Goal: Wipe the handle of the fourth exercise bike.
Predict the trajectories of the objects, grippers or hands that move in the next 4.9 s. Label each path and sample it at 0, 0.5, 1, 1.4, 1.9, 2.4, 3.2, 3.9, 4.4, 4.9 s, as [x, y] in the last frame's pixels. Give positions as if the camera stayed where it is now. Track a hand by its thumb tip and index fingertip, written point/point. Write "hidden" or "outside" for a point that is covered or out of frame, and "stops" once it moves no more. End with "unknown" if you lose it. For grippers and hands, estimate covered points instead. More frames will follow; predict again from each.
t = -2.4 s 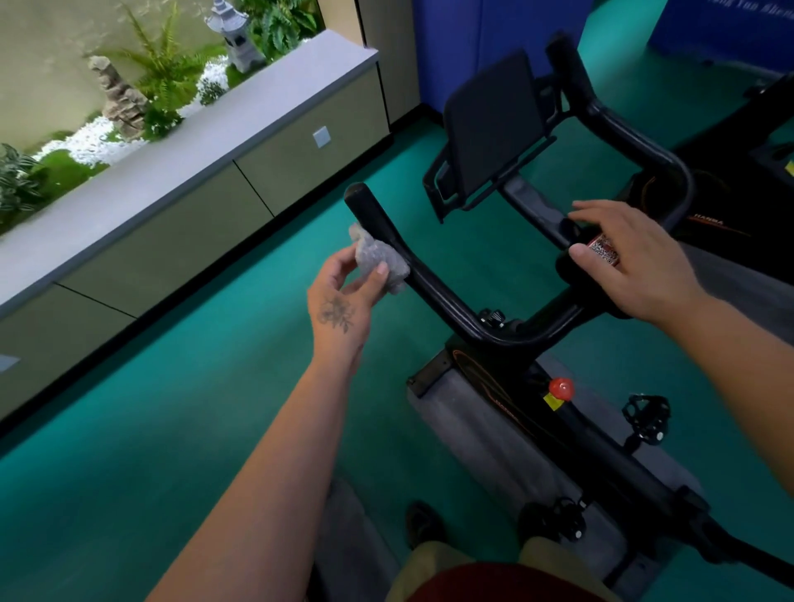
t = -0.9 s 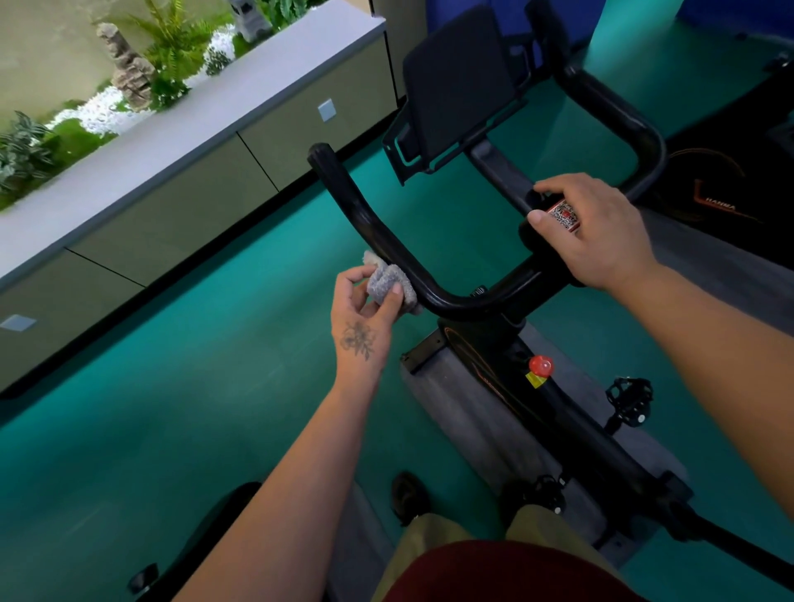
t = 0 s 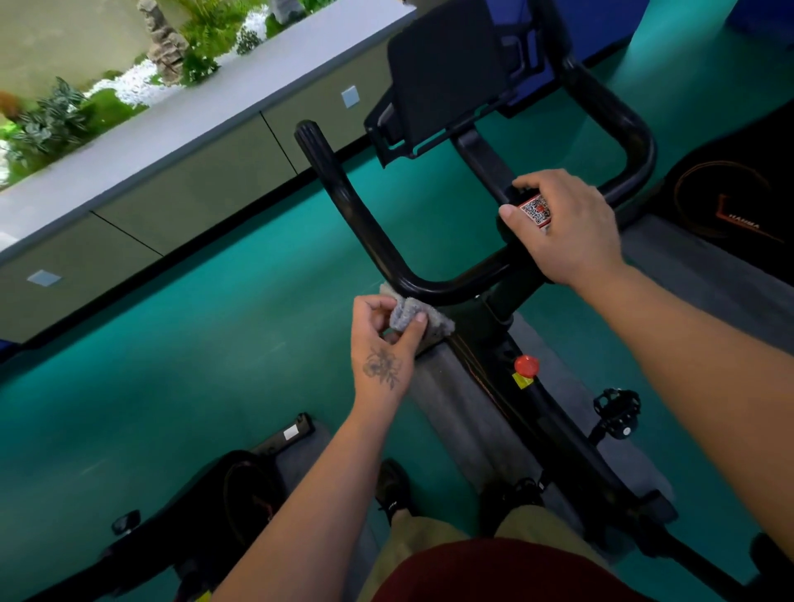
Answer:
small gray cleaning cloth: [418, 318] [466, 320] [481, 310] [488, 309] [478, 306] [500, 295] [471, 314] [343, 246] [284, 159] [300, 142]
left hand: [421, 313]/[397, 308] [464, 319]/[443, 333] [479, 306]/[460, 327] [475, 311]/[460, 320] [438, 323]/[425, 322] [429, 317]/[387, 274] [429, 332]/[388, 286] [323, 257]/[332, 239] [276, 155]/[255, 154] [287, 159]/[269, 129]
right hand: [507, 206]/[522, 185] [507, 206]/[523, 189] [514, 202]/[524, 188] [493, 341]/[514, 327] [455, 316]/[489, 304] [487, 299]/[518, 282] [469, 320]/[491, 301] [371, 247]/[396, 223] [319, 132]/[333, 129] [327, 135]/[345, 132]

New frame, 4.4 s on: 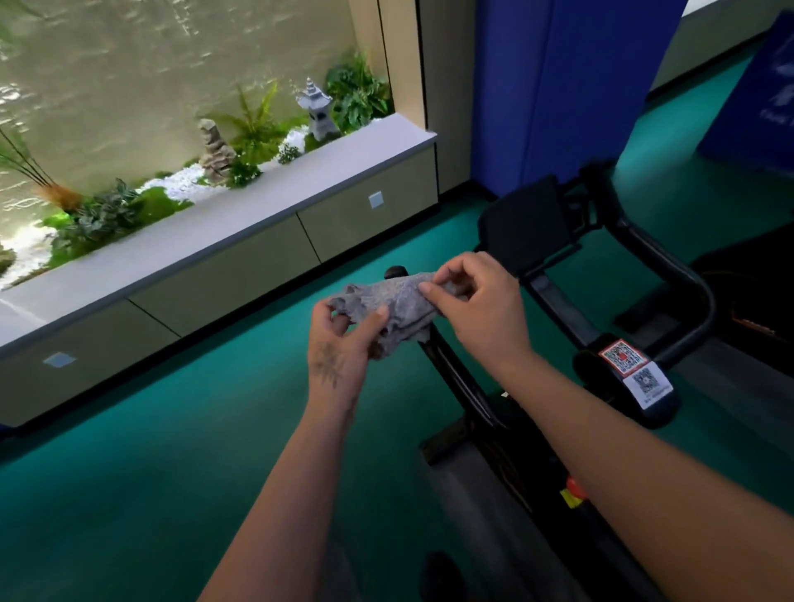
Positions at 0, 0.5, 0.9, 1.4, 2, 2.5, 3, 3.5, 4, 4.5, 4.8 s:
small gray cleaning cloth: [391, 309] [397, 288] [412, 292] [408, 297] [429, 336] [451, 360] [511, 431] [562, 434] [603, 408] [602, 410] [584, 418]
left hand: [387, 307]/[360, 301] [384, 302]/[372, 278] [387, 294]/[406, 272] [394, 303]/[424, 277] [423, 341]/[444, 318] [453, 366]/[465, 341] [508, 451]/[517, 416] [581, 455]/[547, 439] [631, 420]/[591, 408] [619, 431]/[598, 401] [599, 432]/[588, 400]
right hand: [425, 286]/[440, 286] [422, 282]/[438, 279] [456, 298]/[463, 280] [617, 365]/[617, 340] [608, 378]/[618, 347] [609, 376]/[619, 346] [610, 377]/[620, 346] [617, 374]/[623, 346] [648, 368]/[625, 346] [651, 372]/[626, 347] [635, 379]/[627, 350]

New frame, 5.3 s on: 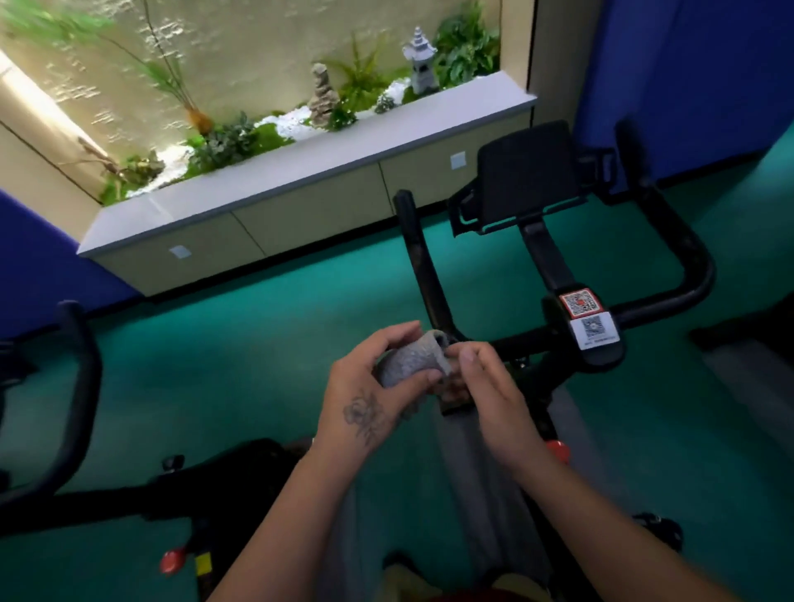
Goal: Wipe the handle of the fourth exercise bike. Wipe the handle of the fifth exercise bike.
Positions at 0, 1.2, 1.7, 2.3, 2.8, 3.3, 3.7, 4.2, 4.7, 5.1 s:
small gray cleaning cloth: [413, 360] outside outside [2, 537] [75, 413] outside outside outside outside outside
left hand: [438, 373]/[419, 327] outside outside outside [3, 516]/outside outside outside outside outside outside
right hand: [462, 349]/[445, 362] outside outside outside/[8, 515] [70, 415]/[66, 400] outside outside outside outside outside

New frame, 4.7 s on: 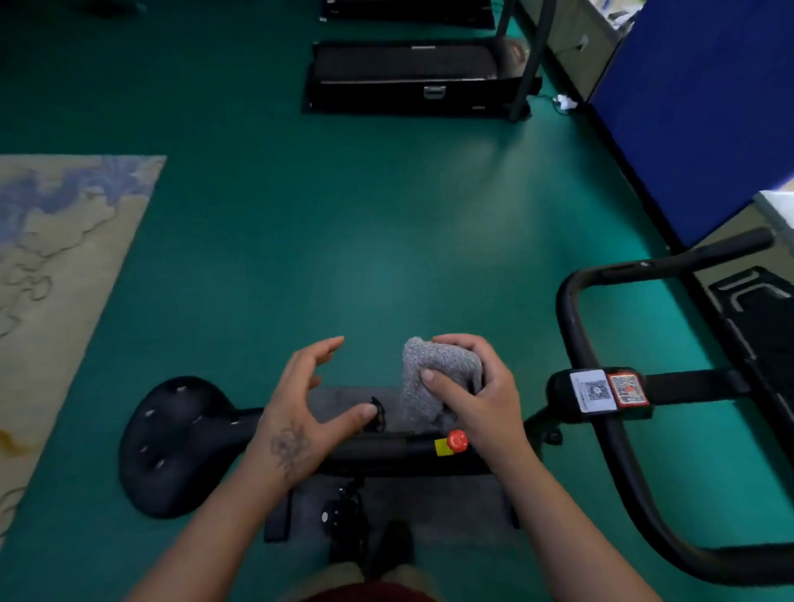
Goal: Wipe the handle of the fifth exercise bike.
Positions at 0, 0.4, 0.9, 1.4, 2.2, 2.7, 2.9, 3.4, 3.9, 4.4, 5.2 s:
small gray cleaning cloth: [438, 377] [295, 407] outside outside outside [21, 212] [62, 210] [217, 203] [334, 195] [420, 166] [626, 218]
left hand: [373, 409]/[346, 342] [226, 465]/[181, 398] outside outside outside outside/[6, 152] outside/[65, 140] [183, 147]/[237, 134] [319, 119]/[372, 129] [444, 113]/[493, 124] [638, 177]/[695, 194]
right hand: [426, 373]/[438, 348] [281, 407]/[289, 379] outside outside outside [20, 208]/[33, 196] [65, 206]/[75, 196] [221, 198]/[233, 195] [339, 190]/[353, 190] [424, 164]/[435, 166] [631, 225]/[662, 216]

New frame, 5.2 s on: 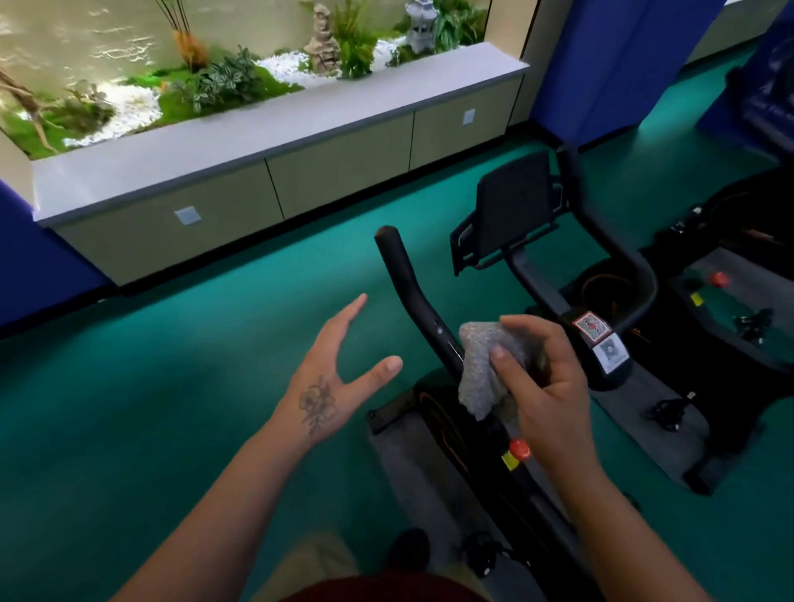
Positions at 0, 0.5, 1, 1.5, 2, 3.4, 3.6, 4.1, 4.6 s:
small gray cleaning cloth: [493, 364] [435, 276] [402, 246] [407, 270] [411, 289] [434, 324] [456, 351] [472, 374] [471, 374]
left hand: [396, 362]/[364, 294] [372, 266]/[373, 221] [373, 273]/[405, 223] [367, 274]/[406, 220] [365, 275]/[403, 224] [387, 281]/[444, 253] [388, 281]/[445, 263] [407, 296]/[466, 279] [403, 303]/[457, 284]
right hand: [494, 356]/[501, 328] [431, 272]/[446, 250] [395, 240]/[409, 222] [397, 263]/[413, 249] [402, 276]/[419, 266] [422, 320]/[436, 302] [443, 343]/[458, 328] [458, 364]/[473, 348] [458, 368]/[472, 352]

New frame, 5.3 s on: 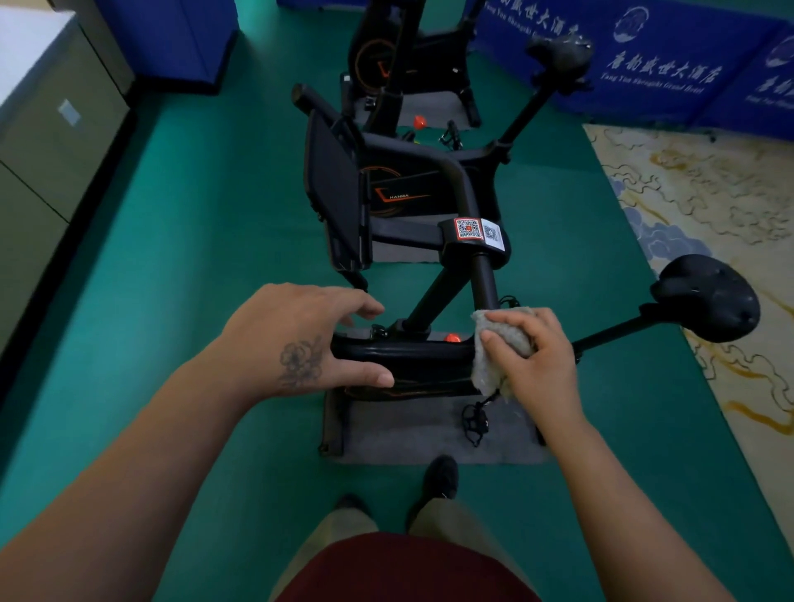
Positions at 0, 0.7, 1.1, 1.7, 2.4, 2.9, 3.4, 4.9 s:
small gray cleaning cloth: [502, 349] [501, 343] [513, 331] [518, 338] [513, 326] [504, 308] [502, 286] [499, 288]
left hand: [402, 380]/[387, 307] [423, 345]/[407, 298] [523, 331]/[516, 296] [521, 335]/[503, 319] [514, 328]/[504, 310] [509, 314]/[495, 290] [509, 293]/[495, 271] [506, 301]/[499, 283]
right hand: [487, 336]/[489, 318] [489, 329]/[505, 308] [505, 313]/[510, 306] [508, 237]/[510, 222] [491, 248]/[488, 221] stops

